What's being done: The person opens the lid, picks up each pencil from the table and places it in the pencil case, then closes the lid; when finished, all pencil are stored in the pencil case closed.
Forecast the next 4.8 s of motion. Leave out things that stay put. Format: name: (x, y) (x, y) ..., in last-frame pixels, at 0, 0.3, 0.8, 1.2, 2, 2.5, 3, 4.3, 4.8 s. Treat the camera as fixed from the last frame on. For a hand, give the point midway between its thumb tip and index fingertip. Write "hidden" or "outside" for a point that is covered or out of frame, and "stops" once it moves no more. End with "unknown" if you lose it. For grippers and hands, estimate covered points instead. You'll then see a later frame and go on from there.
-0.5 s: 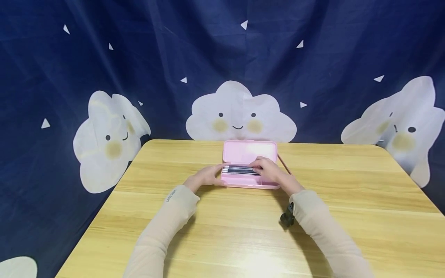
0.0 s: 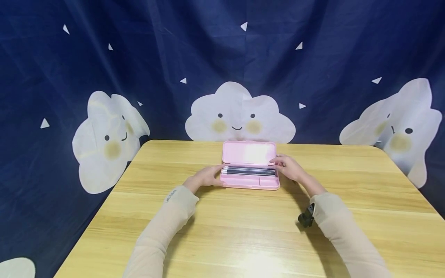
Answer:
reddish-pink pencil: (282, 164) (282, 163) (284, 165) (289, 168) (293, 164) (291, 152) (256, 164) (246, 167) (248, 168)
right hand: (271, 165) (281, 166) (286, 171) (296, 173) (304, 171) (302, 160) (269, 167) (255, 167) (274, 158)

